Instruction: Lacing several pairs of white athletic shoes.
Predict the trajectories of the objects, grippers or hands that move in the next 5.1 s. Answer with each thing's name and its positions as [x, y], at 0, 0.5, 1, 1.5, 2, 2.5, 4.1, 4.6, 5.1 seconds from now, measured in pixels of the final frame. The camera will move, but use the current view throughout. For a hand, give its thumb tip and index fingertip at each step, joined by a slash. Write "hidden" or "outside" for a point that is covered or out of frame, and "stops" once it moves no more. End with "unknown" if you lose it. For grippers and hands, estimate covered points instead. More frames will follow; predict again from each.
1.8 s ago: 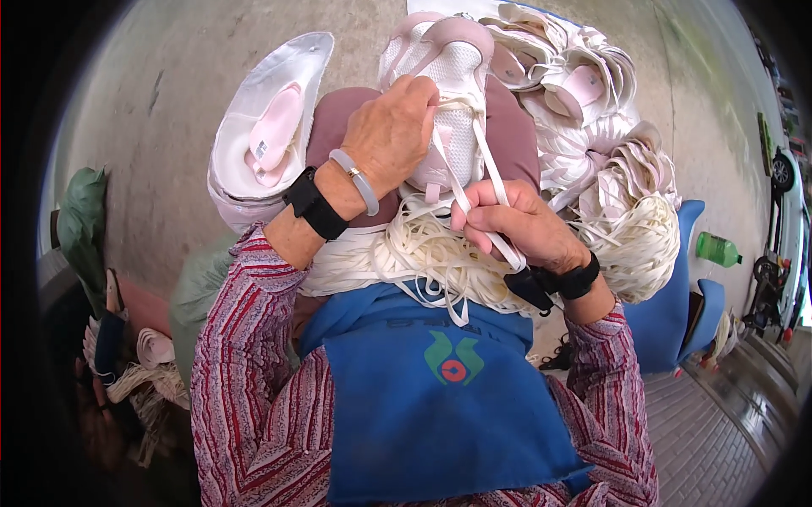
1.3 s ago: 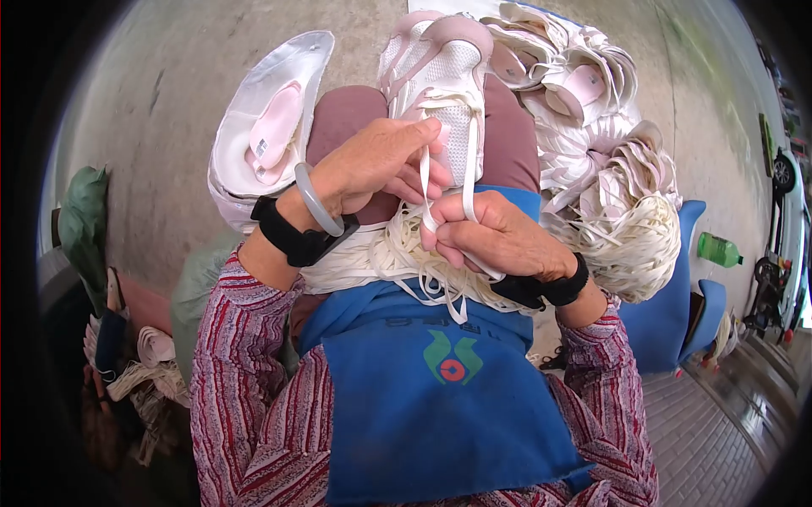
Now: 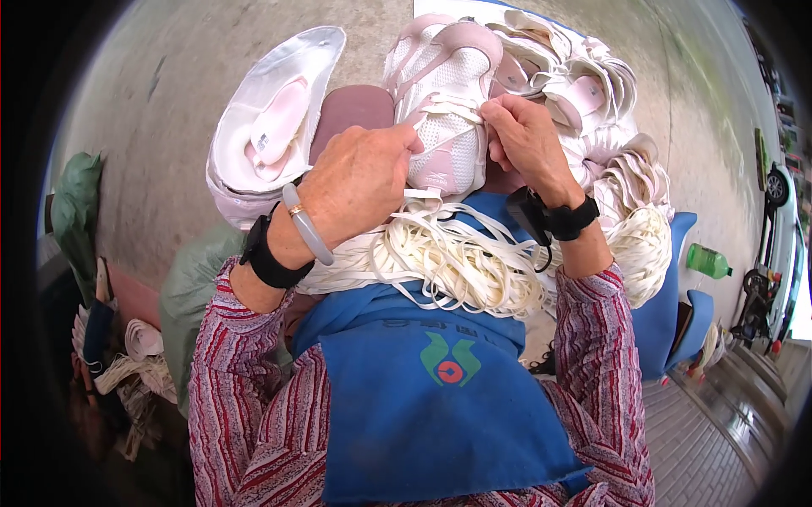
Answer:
left hand: [402, 151]/[411, 142] [444, 191]/[428, 191] [473, 257]/[458, 250] [441, 154]/[470, 174] [264, 132]/[265, 151] [110, 206]/[115, 188] [378, 118]/[386, 101] [385, 131]/[380, 133] [396, 121]/[393, 117]
right hand: [489, 107]/[486, 128] [485, 149]/[491, 144] [454, 194]/[455, 191] [437, 204]/[422, 219] [540, 158]/[529, 167] [551, 161]/[548, 154] [493, 228]/[487, 217] [519, 184]/[521, 178] [501, 172]/[502, 170]

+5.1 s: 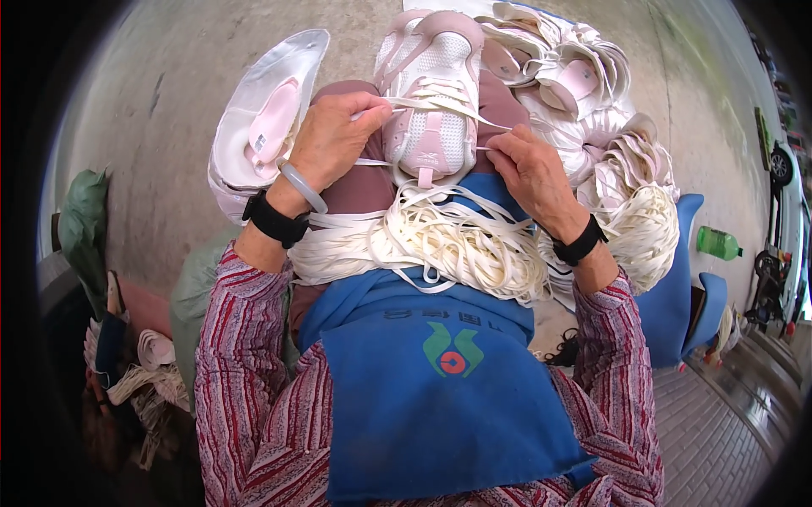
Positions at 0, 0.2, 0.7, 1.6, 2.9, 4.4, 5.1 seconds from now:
white shoelace: [431, 101] [434, 101] [434, 100] [438, 98] [441, 94] [447, 107] [447, 108]
left hand: [386, 110]/[384, 108] [388, 107]/[384, 109] [393, 104]/[387, 103] [407, 118]/[399, 94] [419, 112]/[419, 111] [445, 203]/[438, 241] [459, 273]/[437, 299]
right hand: [494, 153]/[495, 152] [488, 133]/[487, 129] [489, 121]/[489, 120] [477, 118]/[483, 120] [465, 124]/[469, 121] [483, 180]/[472, 193] [479, 155]/[470, 182]

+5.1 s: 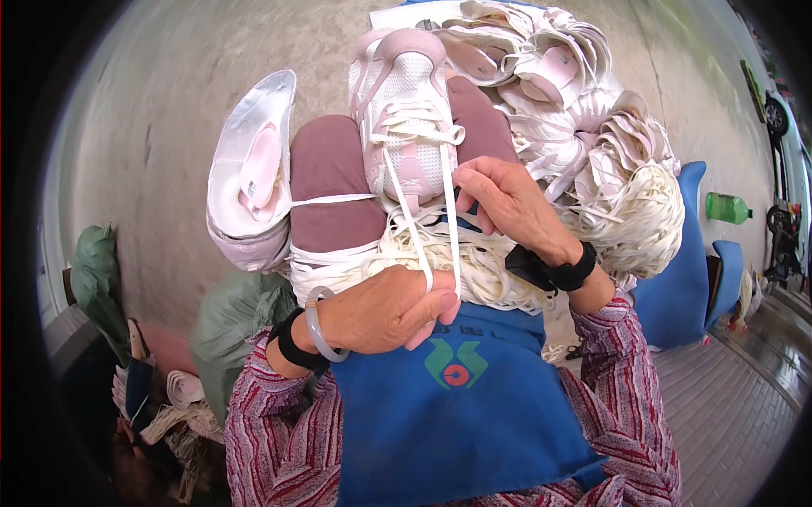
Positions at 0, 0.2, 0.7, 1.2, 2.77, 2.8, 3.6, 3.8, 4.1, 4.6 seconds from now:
left hand: [450, 297]/[435, 323] [452, 302]/[438, 326] [394, 213]/[403, 226] [385, 143]/[374, 128] [375, 137]/[373, 146] [374, 138]/[372, 147] [397, 180]/[393, 198] [394, 175]/[390, 191] [373, 180]/[373, 202] [411, 219]/[411, 244]
right hand: [457, 175]/[454, 201] [414, 210]/[410, 230] [421, 223]/[419, 241] [413, 220]/[414, 244] [422, 343]/[432, 351] [414, 344]/[421, 348] [441, 138]/[443, 127] [441, 128]/[447, 121] [450, 151]/[458, 146] [448, 216]/[422, 199]

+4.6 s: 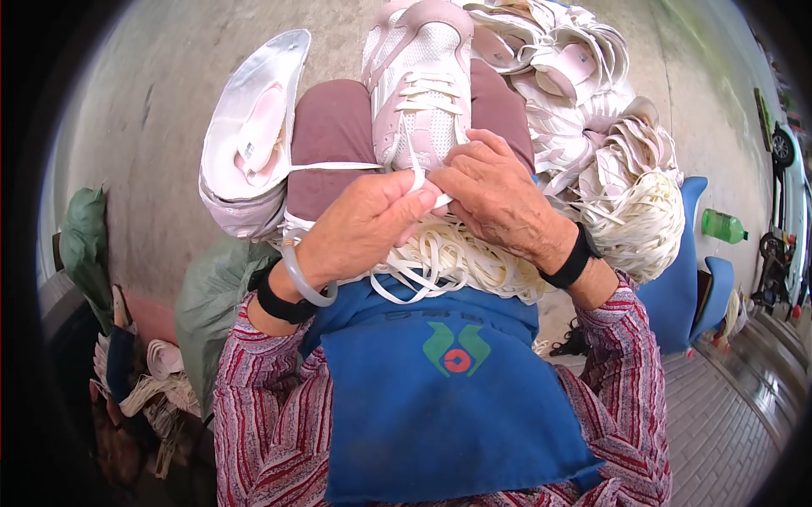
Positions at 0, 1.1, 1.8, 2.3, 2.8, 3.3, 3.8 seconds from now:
white shoelace: [428, 112] [424, 108] [424, 99] [423, 101] [423, 101] [424, 99] [415, 100]
left hand: [422, 191]/[417, 218] [385, 176]/[399, 175] [407, 152]/[408, 165] [415, 157]/[412, 168] stops
right hand: [457, 194]/[433, 173] [458, 135]/[456, 127] [452, 126]/[462, 123] [453, 126]/[459, 117] [444, 123]/[446, 113] [450, 116]/[451, 105] [433, 127]/[433, 120]

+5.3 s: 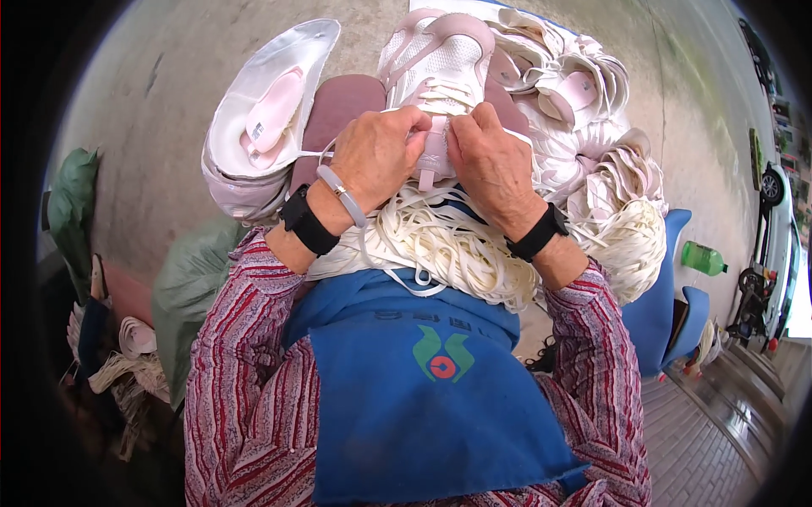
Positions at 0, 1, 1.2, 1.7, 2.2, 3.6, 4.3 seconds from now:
white shoelace: [443, 99] [439, 96] [437, 94] [442, 96] [445, 121] [437, 113] [499, 50]
left hand: [422, 135]/[426, 121] [417, 125]/[414, 119] [417, 122]/[412, 116] [415, 127]/[408, 118] [373, 125]/[372, 149] [180, 91]/[183, 104] [407, 84]/[442, 118]
right hand: [459, 142]/[462, 133] [453, 141]/[456, 132] [447, 135]/[451, 129] [458, 138]/[463, 128] [366, 217]/[376, 204] [638, 61]/[581, 71] [501, 64]/[417, 110]

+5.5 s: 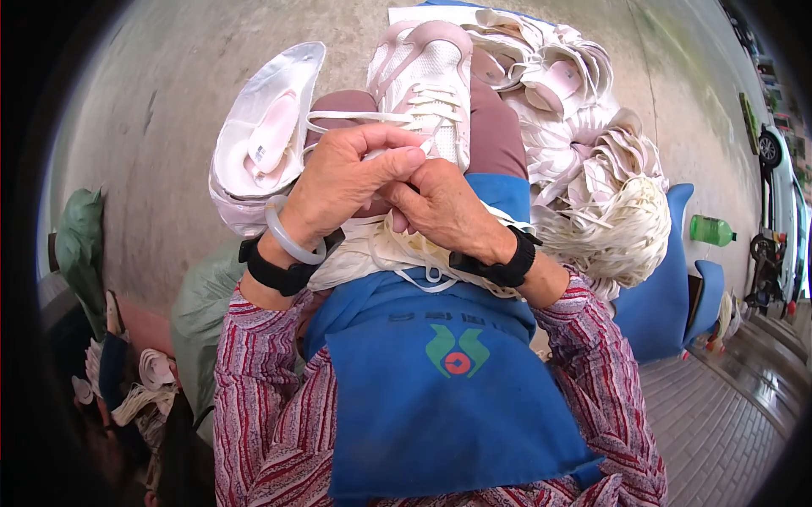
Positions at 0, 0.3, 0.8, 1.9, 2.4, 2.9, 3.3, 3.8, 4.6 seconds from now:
white shoelace: [419, 117] [405, 123] [392, 128] [421, 106] [417, 108] [422, 106] [410, 116] [409, 121] [406, 123]
left hand: [416, 150]/[423, 151] [351, 130]/[358, 133] [327, 120]/[334, 123] [406, 137]/[399, 135] [407, 133]/[400, 134] [412, 131]/[405, 126] [409, 176]/[397, 176] [405, 182]/[417, 189] [411, 165]/[407, 178]
right hand: [388, 181]/[386, 201] [402, 199]/[398, 209] [457, 171]/[443, 181] [438, 161]/[436, 178] [436, 162]/[434, 178] [436, 160]/[437, 182] [434, 180]/[428, 197] [449, 142]/[447, 139] [439, 137]/[438, 128]

